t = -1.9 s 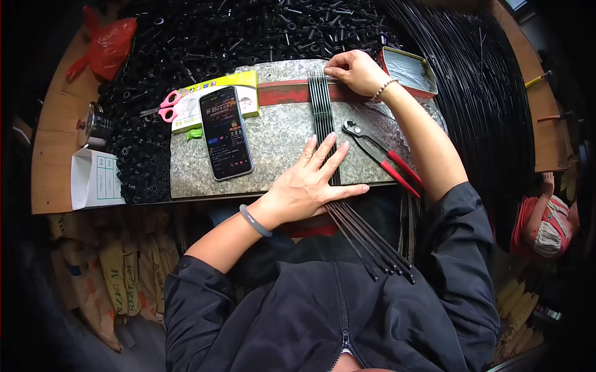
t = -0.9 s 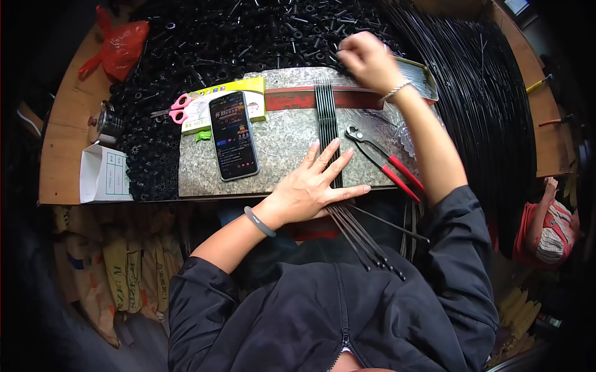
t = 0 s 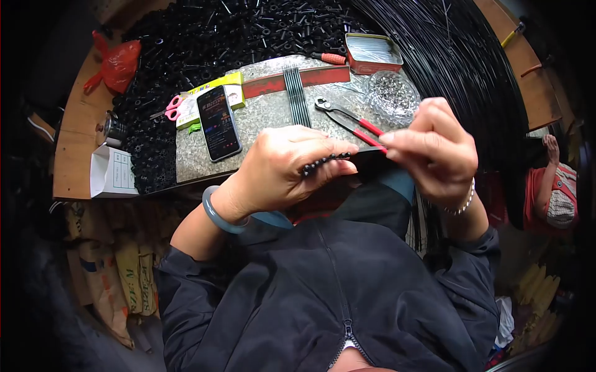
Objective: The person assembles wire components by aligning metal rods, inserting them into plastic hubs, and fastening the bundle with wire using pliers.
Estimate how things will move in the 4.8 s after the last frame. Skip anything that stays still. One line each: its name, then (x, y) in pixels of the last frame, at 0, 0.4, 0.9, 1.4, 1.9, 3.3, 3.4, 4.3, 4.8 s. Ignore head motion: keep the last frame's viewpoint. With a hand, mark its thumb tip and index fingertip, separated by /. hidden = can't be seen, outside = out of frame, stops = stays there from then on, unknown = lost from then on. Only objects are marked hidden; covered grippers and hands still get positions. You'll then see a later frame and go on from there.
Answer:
bundle of black metal rods: (305, 135) (307, 141) (303, 138) (298, 137) (293, 133) hidden hidden (333, 257) (333, 243)
thin silver wire: (291, 68) (292, 75) (290, 76) hidden hidden hidden hidden (348, 168) (349, 157)
thin silver wire: (371, 149) (360, 157) (347, 169) (330, 177) (306, 195) hidden hidden (348, 176) (347, 164)
left hand: (343, 169)/(352, 150) (343, 175)/(350, 158) (345, 180)/(347, 161) (338, 190)/(345, 162) (347, 194)/(345, 170) (336, 219)/(348, 189) (351, 237)/(367, 208) (264, 89)/(265, 81) (221, 56)/(215, 54)

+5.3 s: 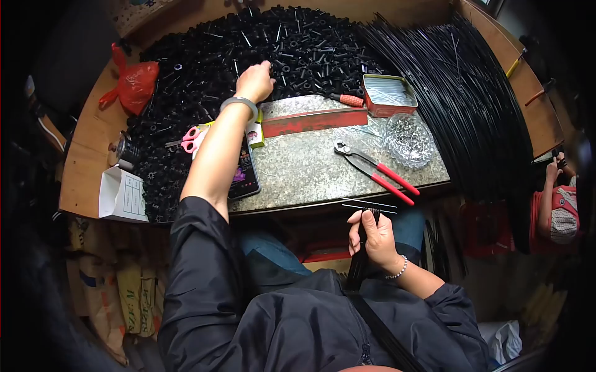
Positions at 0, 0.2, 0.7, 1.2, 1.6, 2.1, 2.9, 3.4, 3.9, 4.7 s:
bundle of black metal rods: (354, 284) (357, 286) (352, 306) (348, 319) (347, 316) (348, 311) (351, 315) stops
thin silver wire: (372, 202) (375, 203) (367, 225) (360, 243) (354, 243) (353, 242) (354, 241) (357, 241) (357, 239) (357, 236)
thin silver wire: (369, 208) (373, 210) (367, 232) (359, 250) (352, 249) (353, 248) (353, 248) (355, 247) stops
short black plastic hub: hidden hidden (296, 188) (321, 238) (328, 235) (332, 233) (334, 234) (337, 235) stops
long black plastic hub: hidden hidden (287, 193) (304, 240) (305, 238) (308, 235) stops
left hand: (272, 79)/(266, 71) (275, 79)/(272, 73) (302, 188)/(312, 195) (314, 235)/(324, 235) (324, 232)/(336, 228) (329, 229)/(339, 210) (330, 230)/(339, 208) (332, 230)/(342, 228) (331, 229)/(342, 214) (337, 235)/(346, 229)
right hand: (366, 212)/(350, 223) (371, 213)/(354, 223) (362, 247)/(356, 245) (354, 267)/(347, 266) (350, 265)/(338, 263) (352, 265)/(335, 257) (354, 266)/(340, 263) (355, 265)/(345, 265) (354, 263)/(341, 259) (352, 263)/(339, 258)

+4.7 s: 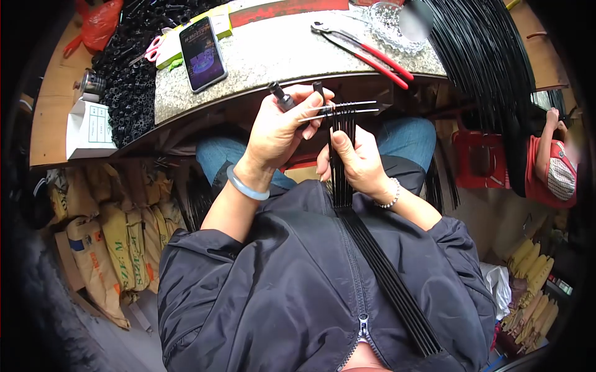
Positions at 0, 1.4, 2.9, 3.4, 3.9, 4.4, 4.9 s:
bundle of black metal rods: (344, 210) (361, 215) (351, 206) (346, 211) (347, 210) (345, 209) (347, 205)
thin silver wire: (340, 113) (351, 113) (341, 112) (327, 113) (331, 109) (328, 107) (333, 106)
short black plastic hub: (319, 96) hidden (321, 103) (317, 105) (325, 114) stops
long black plastic hub: (282, 97) hidden (273, 106) (283, 65) (317, 74) stops
left hand: (315, 94)/(328, 95) (321, 116)/(316, 93) (308, 115)/(314, 106) (275, 53)/(311, 55) (315, 69)/(328, 63) (311, 85)/(330, 87) (321, 90)/(327, 86)
right hand: (338, 136)/(322, 137) (338, 138)/(332, 145) (347, 124)/(325, 166) (338, 126)/(322, 167) (343, 122)/(325, 162) (341, 120)/(322, 163) (346, 116)/(326, 159)

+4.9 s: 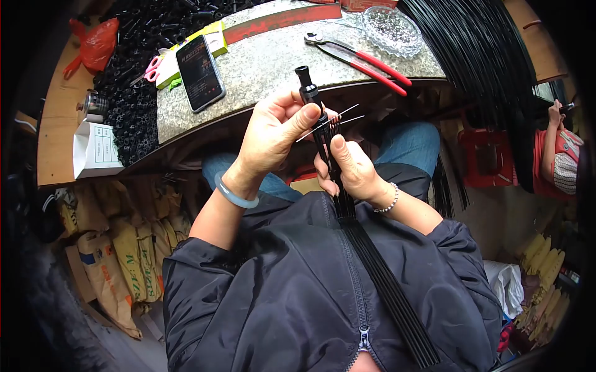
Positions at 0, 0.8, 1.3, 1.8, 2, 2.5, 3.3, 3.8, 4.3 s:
bundle of black metal rods: (346, 220) (346, 221) (345, 223) (346, 228) (353, 241) (314, 117) (311, 135) (310, 136) (306, 135)
thin silver wire: (346, 122) (354, 123) (359, 126) (362, 132) (379, 161) (365, 134) (341, 92) hidden hidden
thin silver wire: (328, 122) (333, 131) (335, 135) (344, 144) (357, 181) (346, 146) (325, 91) (311, 89) (306, 94)
long black plastic hub: (309, 94) (324, 101) (330, 103) (337, 118) (353, 162) (297, 47) (302, 58) (303, 58) (297, 63)
left hand: (314, 108)/(321, 102) (332, 142)/(337, 105) (331, 146)/(345, 115) (328, 156)/(342, 132) (338, 194)/(347, 164) (270, 81)/(313, 65) (305, 99)/(297, 73) (308, 97)/(303, 72) (309, 99)/(295, 75)
right hand: (341, 131)/(324, 175) (351, 141)/(331, 178) (355, 148)/(333, 182) (357, 158)/(334, 188) (363, 186)/(333, 201) (322, 99)/(311, 143) (321, 112)/(314, 112) (315, 106)/(311, 102) (317, 103)/(312, 104)

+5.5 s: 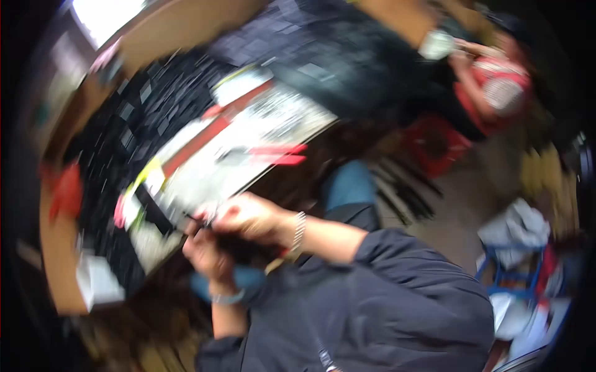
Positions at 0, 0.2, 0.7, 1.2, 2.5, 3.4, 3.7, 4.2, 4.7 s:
bundle of black metal rods: (228, 244) (218, 238) (223, 248) (198, 249) (175, 235) (193, 244) (194, 244) (195, 254) (200, 253)
thin silver wire: (206, 220) (204, 221) hidden hidden (182, 220) (181, 225) (184, 225) (205, 240) (210, 244)
long black plastic hub: (184, 214) (182, 217) (169, 245) (180, 241) (159, 212) (163, 216) (167, 216) (180, 225) (182, 228)
red-handled pliers: (261, 154) (261, 154) (261, 154) (261, 154) (241, 157) (259, 201) (255, 206) (267, 229) (276, 246)
left hand: (207, 228)/(206, 212) (192, 233)/(203, 208) (209, 233)/(211, 219) (206, 227)/(204, 205) (187, 212)/(189, 198) (196, 221)/(196, 208) (201, 225)/(198, 211) (215, 233)/(212, 219) (221, 235)/(216, 215)
right hand: (215, 227)/(222, 231) (211, 222)/(213, 225) (221, 263)/(218, 245) (215, 254)/(216, 240) (256, 169)/(264, 162) (283, 225)/(265, 214) (283, 227)/(269, 215) (298, 243)/(263, 219) (312, 287)/(296, 267)

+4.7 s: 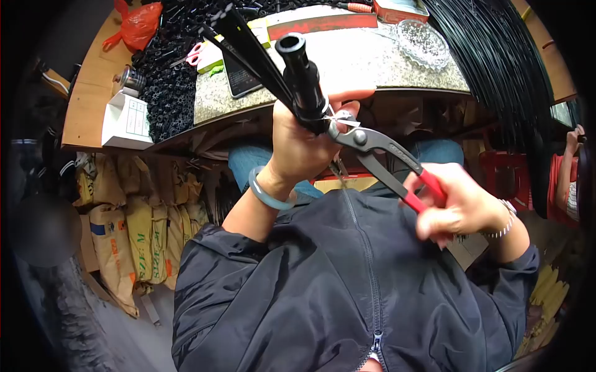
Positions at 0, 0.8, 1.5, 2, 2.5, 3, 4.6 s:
bundle of black metal rods: (305, 121) (331, 133) (311, 111) (316, 112) (294, 108) (299, 97) (316, 110)
thin silver wire: (329, 117) (353, 129) (328, 97) (332, 96) (309, 88) (312, 75) (335, 97)
long black plastic hub: (303, 80) (347, 97) (309, 63) (322, 62) (288, 56) (295, 46) (321, 63)
red-handled pliers: (389, 166) (412, 150) (349, 43) (372, 34) (396, 37) (400, 99) (393, 152)
left hand: (352, 114)/(358, 90) (366, 131)/(381, 116) (360, 99)/(366, 71) (365, 103)/(370, 76) (333, 81)/(344, 66) (328, 75)/(339, 54) (359, 96)/(371, 88)
right hand: (416, 233)/(405, 202) (435, 170)/(445, 156) (330, 116)/(329, 93) (336, 118)/(336, 105) (384, 110)/(387, 84) (435, 135)/(447, 105) (419, 217)/(400, 182)

